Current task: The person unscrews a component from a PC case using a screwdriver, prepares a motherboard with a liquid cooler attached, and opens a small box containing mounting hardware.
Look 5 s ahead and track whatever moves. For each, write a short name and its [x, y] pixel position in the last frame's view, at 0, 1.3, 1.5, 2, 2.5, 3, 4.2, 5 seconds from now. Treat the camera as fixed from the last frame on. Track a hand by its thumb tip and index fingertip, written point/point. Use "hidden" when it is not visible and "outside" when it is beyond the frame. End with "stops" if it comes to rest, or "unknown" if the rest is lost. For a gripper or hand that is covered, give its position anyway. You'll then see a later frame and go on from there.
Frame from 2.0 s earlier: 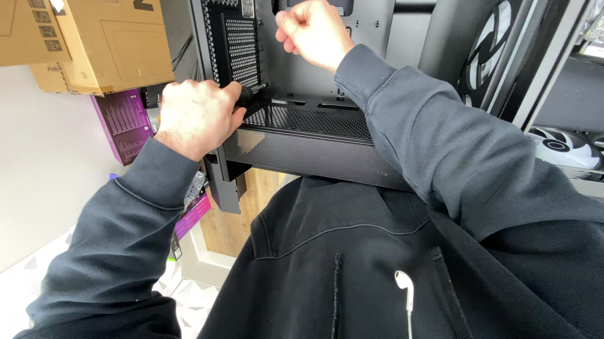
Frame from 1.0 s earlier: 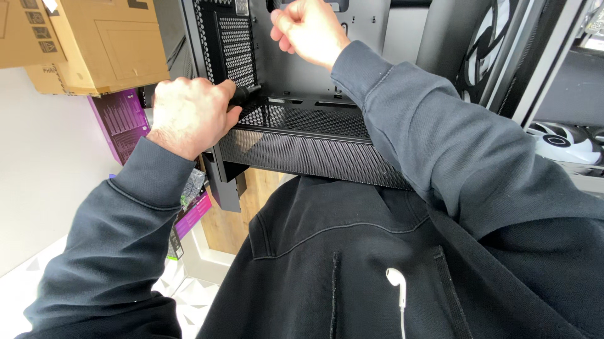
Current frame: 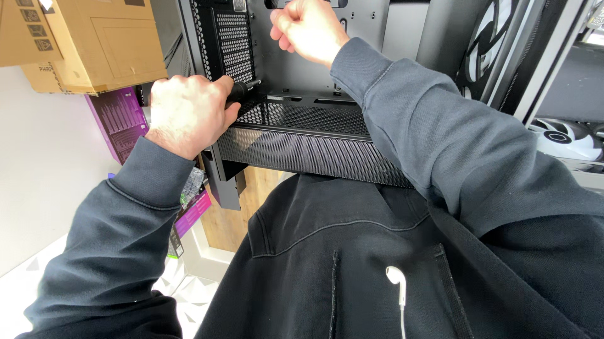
black-handled screwdriver: [236, 90] [236, 92] [242, 94] [245, 94] [252, 94] [257, 90] [256, 91] [250, 90]
left hand: [237, 107]/[216, 97] [241, 102]/[219, 103] [244, 111]/[226, 105] [236, 92]/[228, 119] [232, 112]/[232, 109] [229, 112]/[227, 114] [245, 92]/[231, 123] [228, 96]/[221, 103]

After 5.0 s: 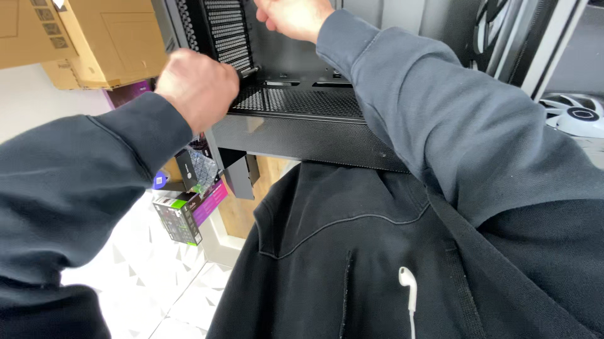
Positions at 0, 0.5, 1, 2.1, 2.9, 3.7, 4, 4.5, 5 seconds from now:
black-handled screwdriver: [239, 76] [223, 69] [225, 40] [223, 31] stops
left hand: [216, 84]/[210, 91] [220, 81]/[189, 81] [222, 52]/[197, 51] [220, 43]/[196, 31] [220, 42]/[195, 33] [219, 42]/[196, 29] [220, 42]/[192, 34] [220, 39]/[192, 36] [224, 42]/[197, 35]
right hand: outside/[262, 24] [273, 1]/[270, 22] outside/[271, 23] outside/[272, 24] outside/[273, 26] [272, 2]/[274, 25] [270, 1]/[274, 27] [271, 6]/[273, 28] outside/[272, 27]

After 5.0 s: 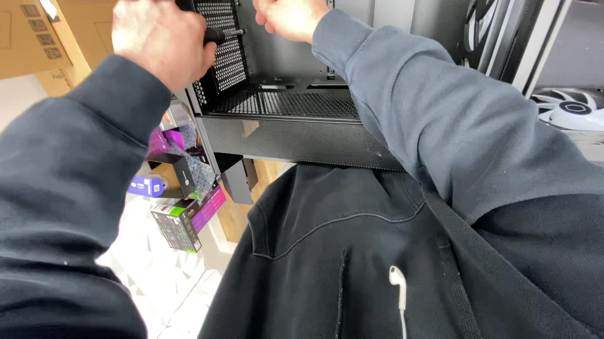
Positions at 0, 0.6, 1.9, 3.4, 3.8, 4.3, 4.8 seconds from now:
black-handled screwdriver: [214, 36] [214, 34] [210, 33] [116, 226] [106, 237] [107, 236] [110, 240]
small metal screw: hidden hidden hidden [188, 249] [159, 243] [170, 222] [200, 212]
left hand: [215, 44]/[187, 38] [212, 45]/[182, 40] [205, 47]/[176, 35] [79, 255]/[77, 217] [84, 264]/[59, 235] [86, 262]/[60, 233] [89, 265]/[65, 232]
right hand: outside/[262, 28] [259, 4]/[264, 27] [264, 1]/[265, 24] [193, 247]/[195, 227] [166, 247]/[163, 237] [176, 226]/[173, 216] [200, 212]/[200, 191]

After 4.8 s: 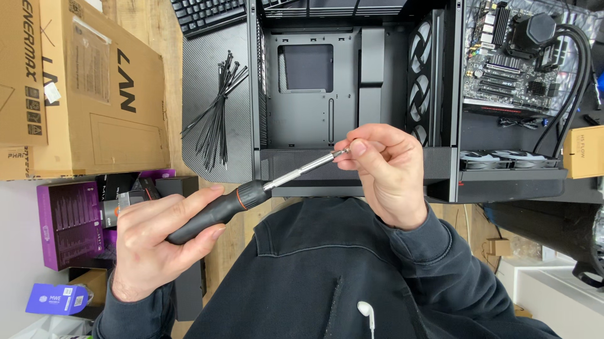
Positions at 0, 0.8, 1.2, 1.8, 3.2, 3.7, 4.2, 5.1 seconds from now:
black-handled screwdriver: [251, 195] [256, 198] [268, 212] [266, 230] [282, 98] [284, 98] [270, 105] [268, 108]
small metal screw: [346, 151] [350, 155] [375, 181] [363, 213] [327, 59] [309, 99] [288, 104] [286, 107]
left hand: [221, 223]/[215, 188] [225, 221]/[231, 194] [233, 234]/[248, 205] [232, 248]/[242, 217] [265, 123]/[265, 100] [276, 108]/[273, 94] [261, 117]/[261, 104] [266, 105]/[251, 106]
right hand: [354, 144]/[349, 137] [351, 155]/[346, 146] [381, 183]/[368, 172] [377, 224]/[369, 210] [397, 93]/[384, 95] [407, 100]/[402, 100] [407, 102]/[403, 104] [405, 105]/[402, 108]

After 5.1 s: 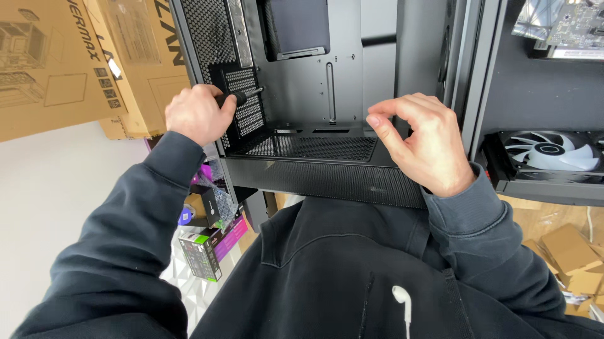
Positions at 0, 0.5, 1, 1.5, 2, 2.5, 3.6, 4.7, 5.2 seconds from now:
black-handled screwdriver: [238, 98] [239, 96] [245, 98] [243, 95] [243, 93] [248, 98] [240, 96] hidden [200, 222]
left hand: [231, 98]/[220, 98] [237, 98]/[223, 103] [230, 113]/[235, 109] [217, 114]/[232, 106] [221, 110]/[215, 116] [239, 119]/[228, 119] [226, 110]/[234, 88] [241, 79]/[240, 78] [217, 210]/[228, 195]
right hand: [370, 115]/[370, 117] [373, 110]/[369, 113] [378, 111]/[373, 112] [374, 109]/[373, 111] [374, 109]/[371, 111] [377, 109]/[375, 111] [376, 114]/[372, 109] [381, 91]/[383, 95] [318, 196]/[317, 180]

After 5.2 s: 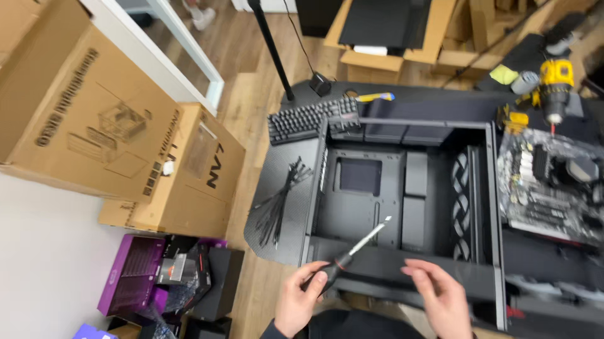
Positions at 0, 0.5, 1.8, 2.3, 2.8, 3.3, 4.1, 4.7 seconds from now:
black-handled screwdriver: [342, 263] outside outside outside stops
left hand: [323, 273]/[327, 266] outside outside [373, 264]/[376, 266] [334, 192]/[333, 194] [333, 189]/[330, 187] [444, 313]/[447, 318] outside
right hand: [415, 272]/[408, 263] outside/[458, 331] outside outside outside outside outside outside

